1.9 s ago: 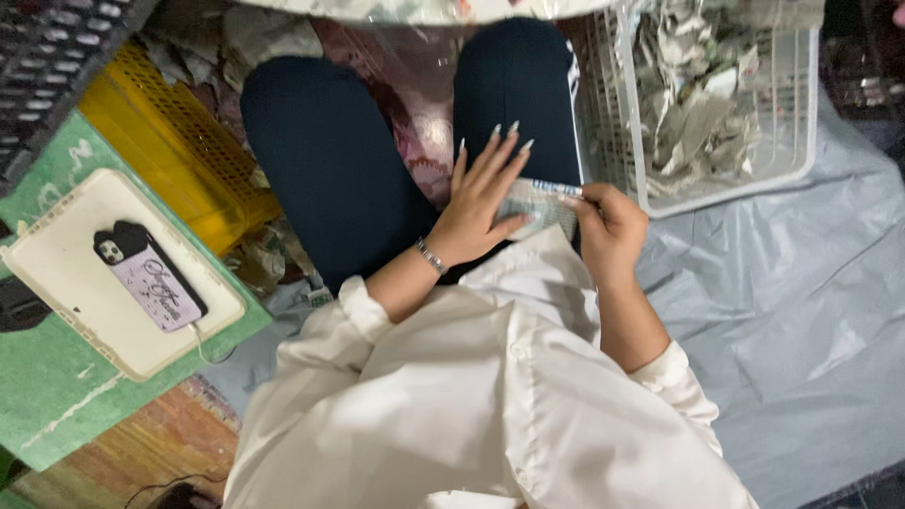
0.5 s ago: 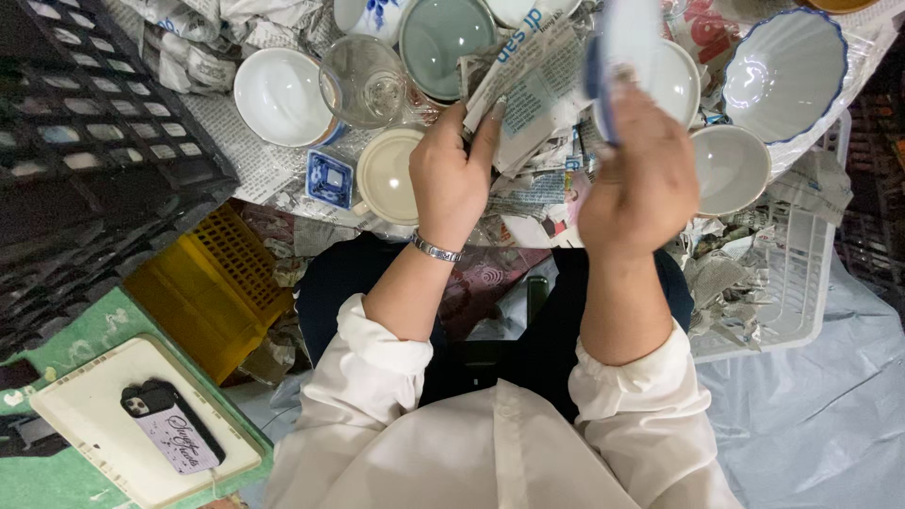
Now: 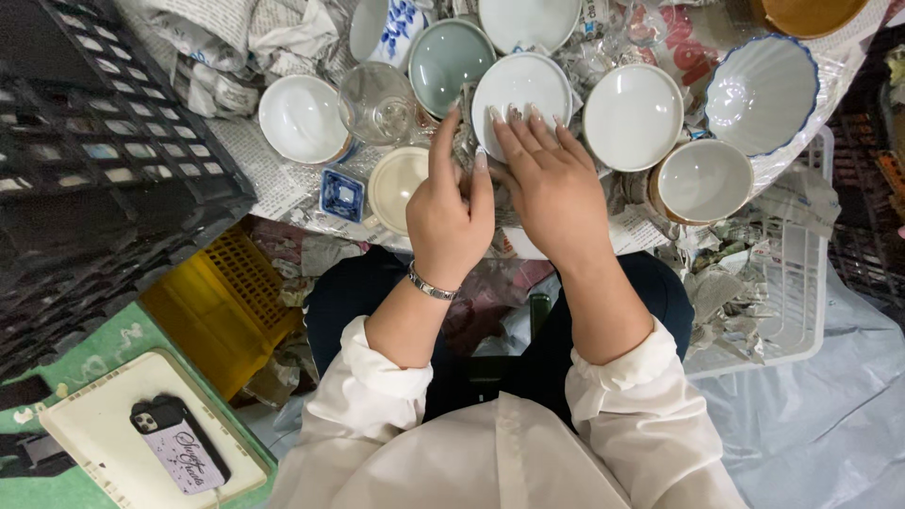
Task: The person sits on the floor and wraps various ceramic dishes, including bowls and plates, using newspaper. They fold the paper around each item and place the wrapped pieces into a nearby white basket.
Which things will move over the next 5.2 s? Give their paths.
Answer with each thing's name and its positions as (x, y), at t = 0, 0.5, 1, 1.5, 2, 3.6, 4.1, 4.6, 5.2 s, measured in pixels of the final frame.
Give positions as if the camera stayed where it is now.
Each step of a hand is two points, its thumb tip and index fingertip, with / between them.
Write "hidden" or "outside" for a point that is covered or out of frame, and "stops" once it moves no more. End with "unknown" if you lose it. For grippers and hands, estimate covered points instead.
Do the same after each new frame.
crumpled newspaper sheet: hidden hidden hidden hidden outside outside hidden hidden (527, 400)
left hand: (478, 163)/(450, 112) (489, 157)/(484, 122) (480, 160)/(477, 126) (492, 152)/(497, 122) (489, 132)/(495, 98) (502, 120)/(508, 85) (510, 126)/(518, 91) (477, 164)/(499, 132) (505, 414)/(495, 354)
right hand: (503, 170)/(503, 120) (501, 185)/(503, 129) (523, 186)/(533, 124) outside outside outside unknown

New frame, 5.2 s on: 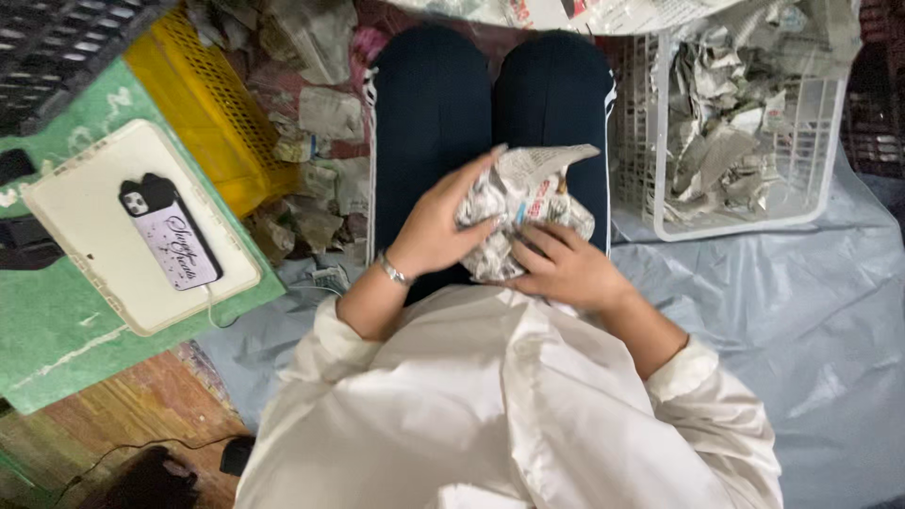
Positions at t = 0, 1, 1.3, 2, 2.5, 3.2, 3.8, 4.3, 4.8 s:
crumpled newspaper sheet: (523, 205) (511, 240) (524, 228) (473, 202) (381, 172) (493, 191) (579, 205) (579, 190) (561, 194)
white saucer with colorful motifs: hidden hidden (561, 259) (532, 261) (511, 250) (490, 302) stops
left hand: (497, 213)/(493, 140) (454, 285)/(448, 203) (446, 213)/(475, 211) (390, 205)/(418, 225) (301, 169)/(346, 141) (324, 167)/(391, 125) (473, 210)/(450, 133) (442, 195)/(440, 135) (402, 204)/(470, 157)
right hand: (518, 274)/(505, 260) (575, 213)/(582, 202) (612, 200)/(605, 204) (554, 231)/(557, 217) (543, 207)/(547, 193) (555, 229)/(549, 207) (613, 205)/(610, 189) (648, 203)/(647, 182) (624, 190)/(623, 171)

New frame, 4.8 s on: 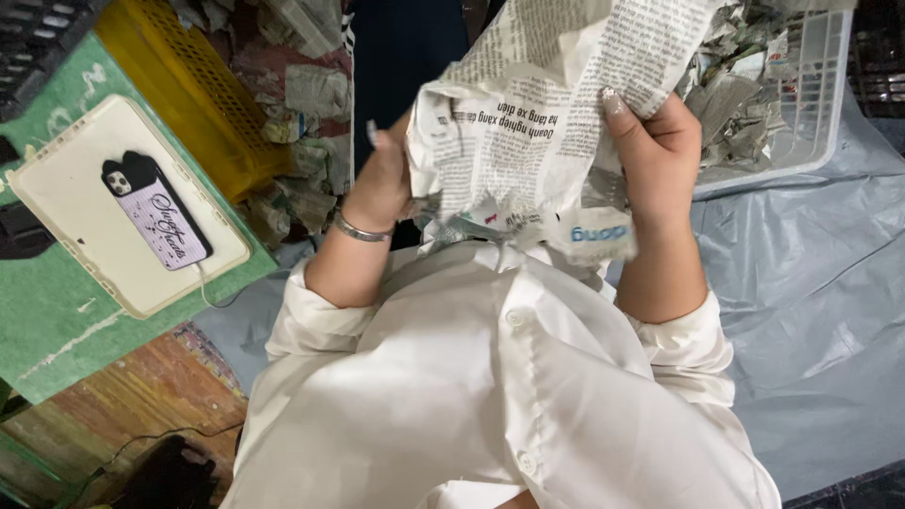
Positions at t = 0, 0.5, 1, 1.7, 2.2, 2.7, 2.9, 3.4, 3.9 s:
crumpled newspaper sheet: (544, 113) (521, 168) (513, 166) (550, 168) (544, 163) (562, 155) (581, 166) (718, 129) (617, 161)
left hand: (375, 130)/(445, 82) (430, 121)/(442, 83) (443, 144)/(405, 72) (517, 171)/(500, 126) (476, 129)/(466, 116) (470, 166)/(464, 123) (461, 164)/(459, 145) (380, 115)/(378, 106) (541, 166)/(509, 110)
right hand: (612, 107)/(609, 86) (595, 152)/(589, 140) (601, 163)/(581, 145) (593, 141)/(593, 124) (633, 112)/(635, 102) (652, 118)/(649, 102) (691, 104)/(684, 98) (786, 108)/(780, 86) (725, 124)/(704, 101)

